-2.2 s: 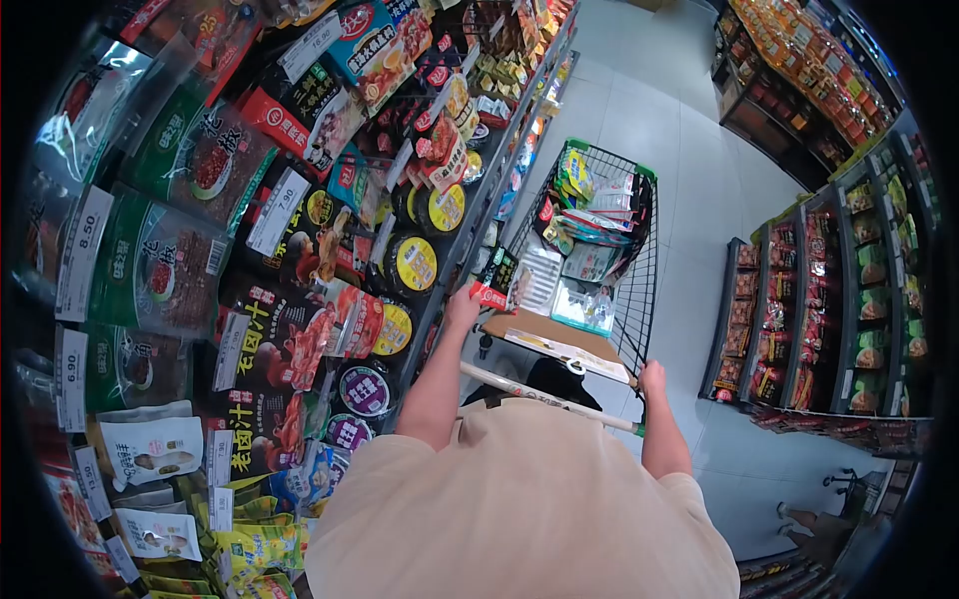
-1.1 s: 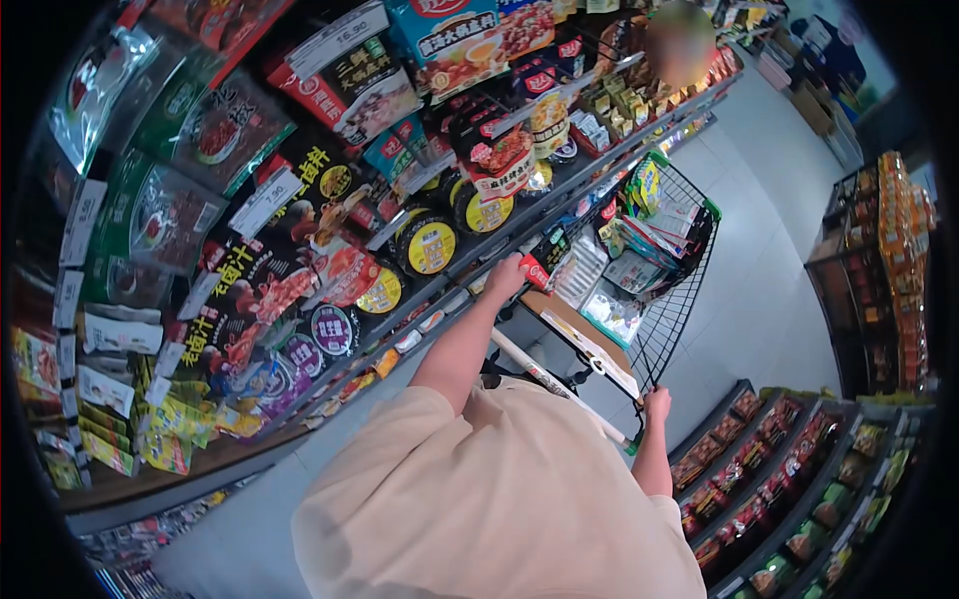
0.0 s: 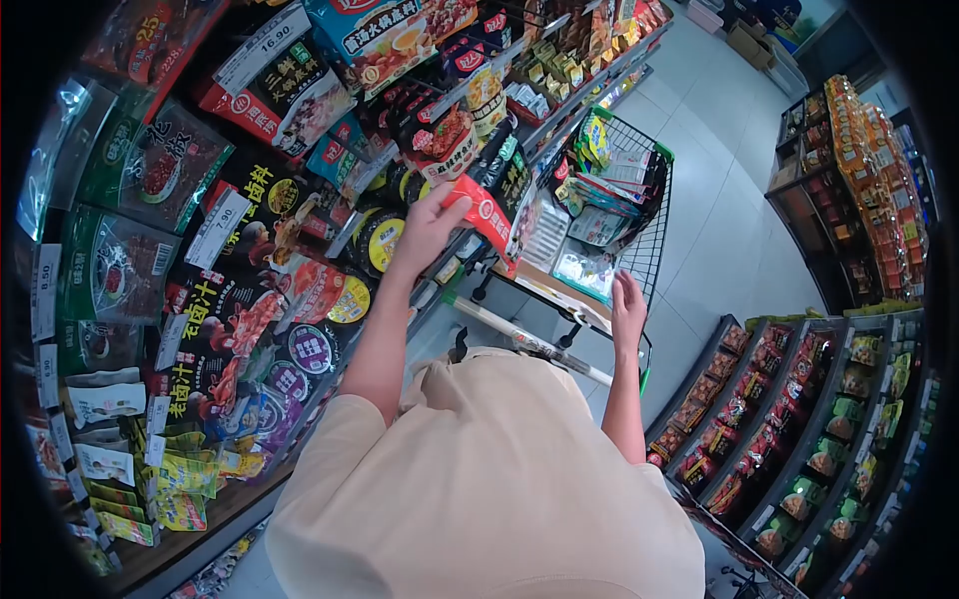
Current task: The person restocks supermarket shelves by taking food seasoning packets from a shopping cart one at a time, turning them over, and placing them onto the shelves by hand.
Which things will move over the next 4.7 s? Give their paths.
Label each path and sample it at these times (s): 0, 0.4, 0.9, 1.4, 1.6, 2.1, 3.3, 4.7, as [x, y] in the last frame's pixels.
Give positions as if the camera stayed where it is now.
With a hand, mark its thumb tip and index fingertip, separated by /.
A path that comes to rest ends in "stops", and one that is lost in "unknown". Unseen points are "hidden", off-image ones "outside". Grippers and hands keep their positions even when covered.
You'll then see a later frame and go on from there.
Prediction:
red and black hot pot base packet: [494, 195] [441, 267] [393, 304] [396, 304] [396, 299] [394, 280] [361, 128] [315, 115]
left hand: [471, 200]/[473, 201] [367, 265]/[376, 258] [334, 314]/[342, 303] [349, 302]/[355, 295] [347, 296]/[353, 288] [335, 268]/[338, 259] [270, 113]/[282, 107] [229, 102]/[247, 92]
right hand: [618, 282]/[621, 271] [502, 283]/[489, 265] [449, 314]/[439, 302] [448, 304]/[437, 302] [453, 300]/[440, 300] [454, 287]/[438, 285] [435, 167]/[436, 138] [405, 177]/[402, 138]

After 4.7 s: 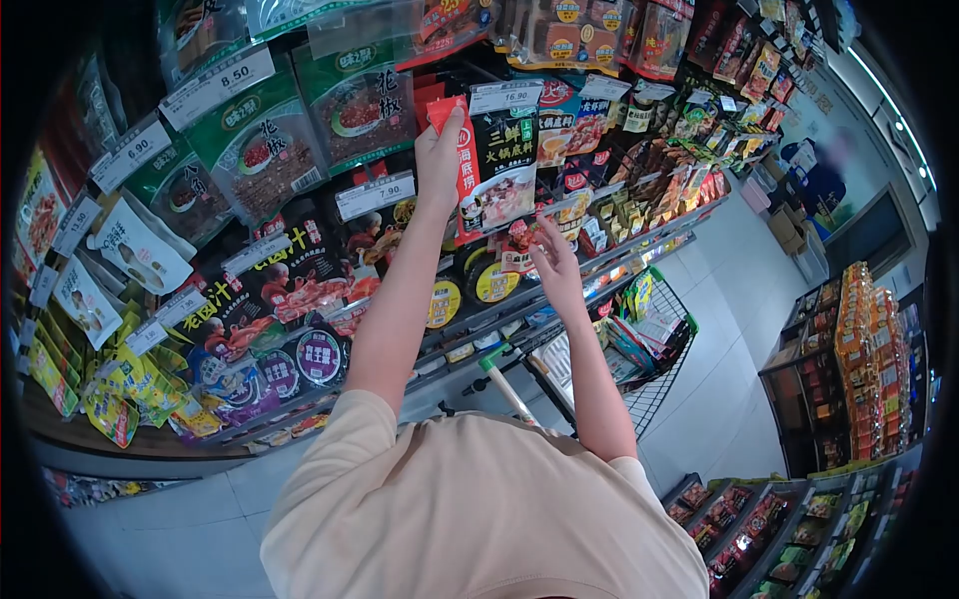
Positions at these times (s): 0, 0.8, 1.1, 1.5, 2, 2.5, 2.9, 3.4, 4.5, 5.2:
red and black hot pot base packet: [489, 165] [465, 165] [459, 150] [455, 148] [462, 141] stops
brown board with white label and hook: hidden hidden hidden hidden hidden [559, 391] [570, 405] [571, 410] [563, 414] [563, 414]
left hand: [456, 111]/[468, 114] [452, 109]/[468, 116] [453, 110]/[461, 114] [453, 160]/[438, 143] [478, 262]/[472, 234] [516, 358]/[516, 348] [500, 358]/[512, 355] [495, 364]/[511, 359] [535, 345]/[533, 341] [533, 340]/[533, 335]
right hand: [533, 248]/[540, 219] [469, 159]/[478, 119] [467, 150]/[470, 113] [461, 152]/[464, 110] [523, 209]/[529, 176] [597, 411]/[598, 409] [595, 422]/[590, 429] [595, 423]/[592, 425] [646, 344]/[655, 343] [636, 349]/[641, 352]

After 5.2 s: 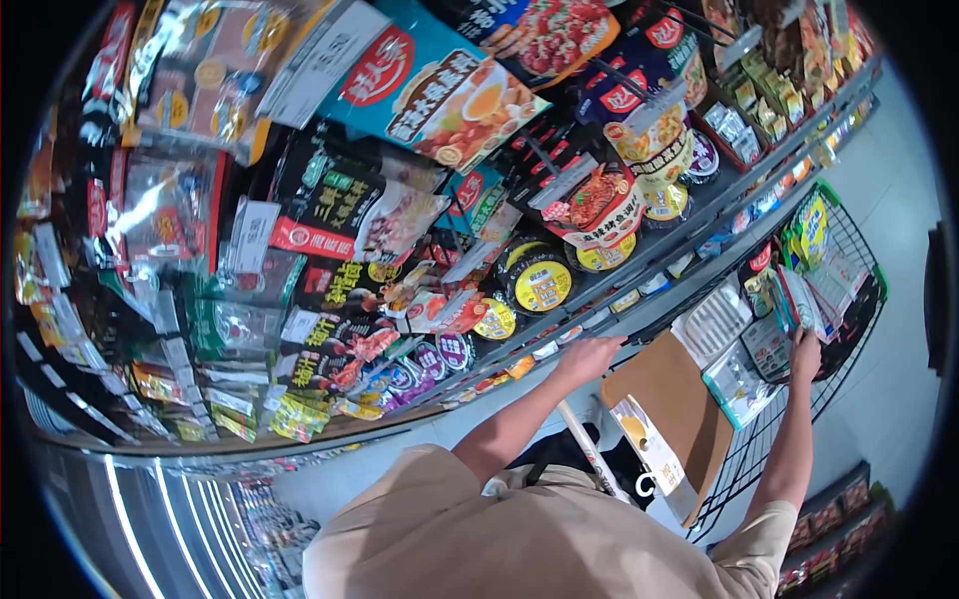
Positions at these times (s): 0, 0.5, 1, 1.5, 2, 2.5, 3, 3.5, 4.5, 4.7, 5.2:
red and black hot pot base packet: hidden [799, 306] [789, 318] [636, 456] [542, 435] [469, 402] [423, 363] [395, 337] [367, 279] [358, 264] [379, 235]
left hand: [617, 349]/[623, 338] [613, 351]/[619, 341] [610, 354]/[619, 342] [610, 349]/[618, 336] [535, 438]/[549, 403] [470, 427]/[479, 400] [442, 400]/[452, 379] [420, 376]/[427, 353] [385, 339]/[389, 313] [381, 324]/[385, 298] [383, 313]/[381, 282]
right hand: [800, 331]/[810, 331] [806, 332]/[808, 335] [800, 340]/[802, 328] [678, 468]/[683, 459] [524, 459]/[533, 446] [399, 393]/[418, 379] [360, 365]/[333, 335] [331, 365]/[304, 342] [332, 316]/[296, 275] [320, 304]/[283, 262] unknown

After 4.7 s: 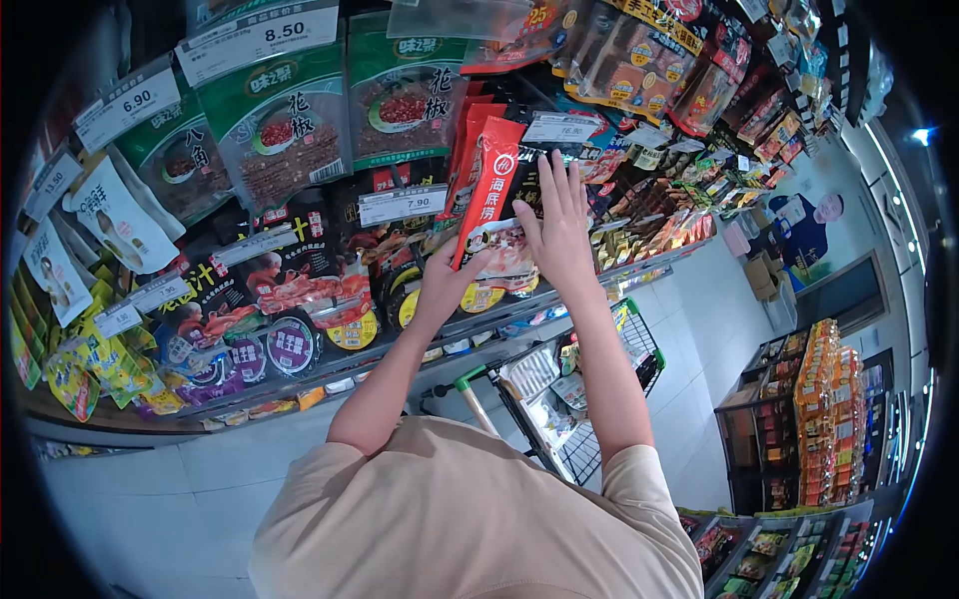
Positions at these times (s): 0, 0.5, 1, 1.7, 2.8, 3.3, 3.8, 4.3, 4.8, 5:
red and black hot pot base packet: [509, 201] [508, 192] [505, 184] [496, 181] [496, 170] stops
brown board with white label and hook: [531, 431] [531, 431] [531, 431] [531, 431] [531, 431] [539, 426] [551, 426] [568, 416] stops
left hand: [487, 256]/[483, 237] [484, 248]/[478, 223] [490, 239]/[487, 218] [472, 233]/[469, 216] [482, 348]/[482, 342] [512, 368]/[514, 367] [513, 364]/[515, 365] [518, 363]/[520, 363] [523, 360]/[526, 360] [525, 359]/[529, 360]

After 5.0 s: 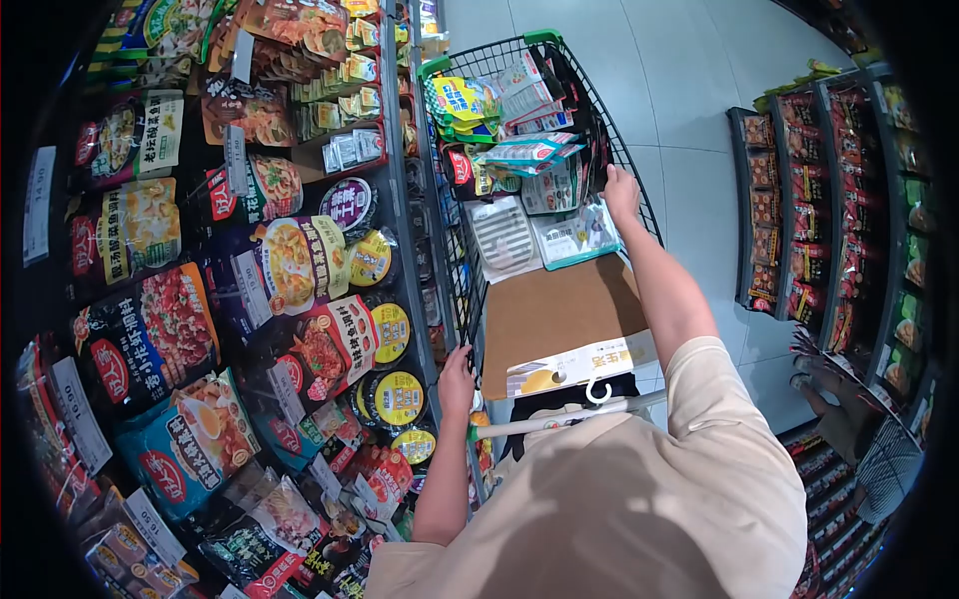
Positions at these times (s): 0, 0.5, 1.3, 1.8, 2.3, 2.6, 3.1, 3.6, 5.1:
black and purple pickled fish seasoning packet: [599, 162] [635, 227] [548, 474] [466, 415] [475, 331] [502, 281] [510, 249] [508, 238] [478, 133]
shopping cart with green trim: [539, 210] [539, 210] [539, 210] [539, 210] [539, 210] [539, 210] [539, 210] [539, 210] [555, 76]
left hand: [464, 361]/[468, 349] [460, 350]/[463, 338] [447, 393]/[441, 362] [430, 431]/[448, 395] [452, 375]/[459, 353] [463, 340]/[473, 322] [460, 310]/[471, 296] [458, 301]/[470, 288] [433, 197]/[435, 208]
right hand: [610, 166]/[609, 176] [654, 236]/[651, 236] [663, 461]/[619, 461] [497, 420]/[476, 424] [505, 288]/[496, 284] [542, 223]/[530, 221] [549, 214]/[549, 219] [559, 217]/[564, 225] [525, 107]/[533, 130]

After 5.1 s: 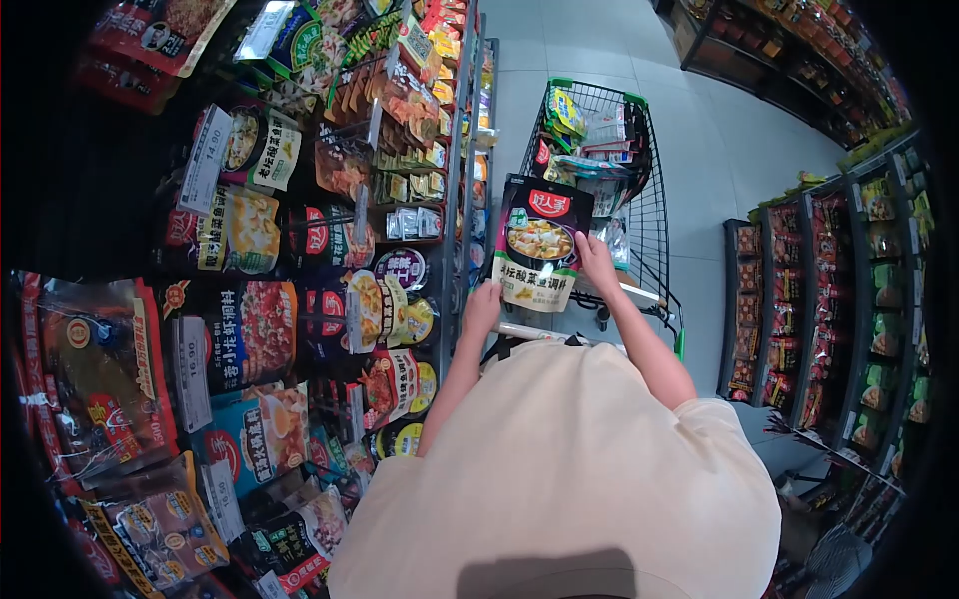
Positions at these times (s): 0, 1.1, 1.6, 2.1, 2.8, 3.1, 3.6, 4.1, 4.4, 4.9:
black and purple pickled fish seasoning packet: [541, 244] [533, 150] [534, 131] [520, 119] [387, 119] [339, 123] [322, 104] [315, 109] [306, 114] [288, 127]
shopping cart with green trim: [595, 202] [568, 115] [555, 78] [513, 84] stops
left hand: [497, 284]/[495, 292] [495, 191]/[493, 201] [504, 172]/[503, 182] [496, 172]/[499, 181] [404, 182]/[421, 180] [348, 184]/[366, 175] [327, 168]/[344, 160] [318, 169]/[335, 157] [314, 173]/[330, 162] [293, 177]/[311, 167]
right hand: [578, 232]/[578, 248] [565, 137]/[569, 156] [565, 117]/[570, 135] [558, 98]/[551, 113] [388, 61]/[408, 79] [340, 67]/[341, 79] [325, 45]/[341, 58] [310, 50]/[316, 62] [310, 65]/[310, 65] [341, 85]/[333, 56]

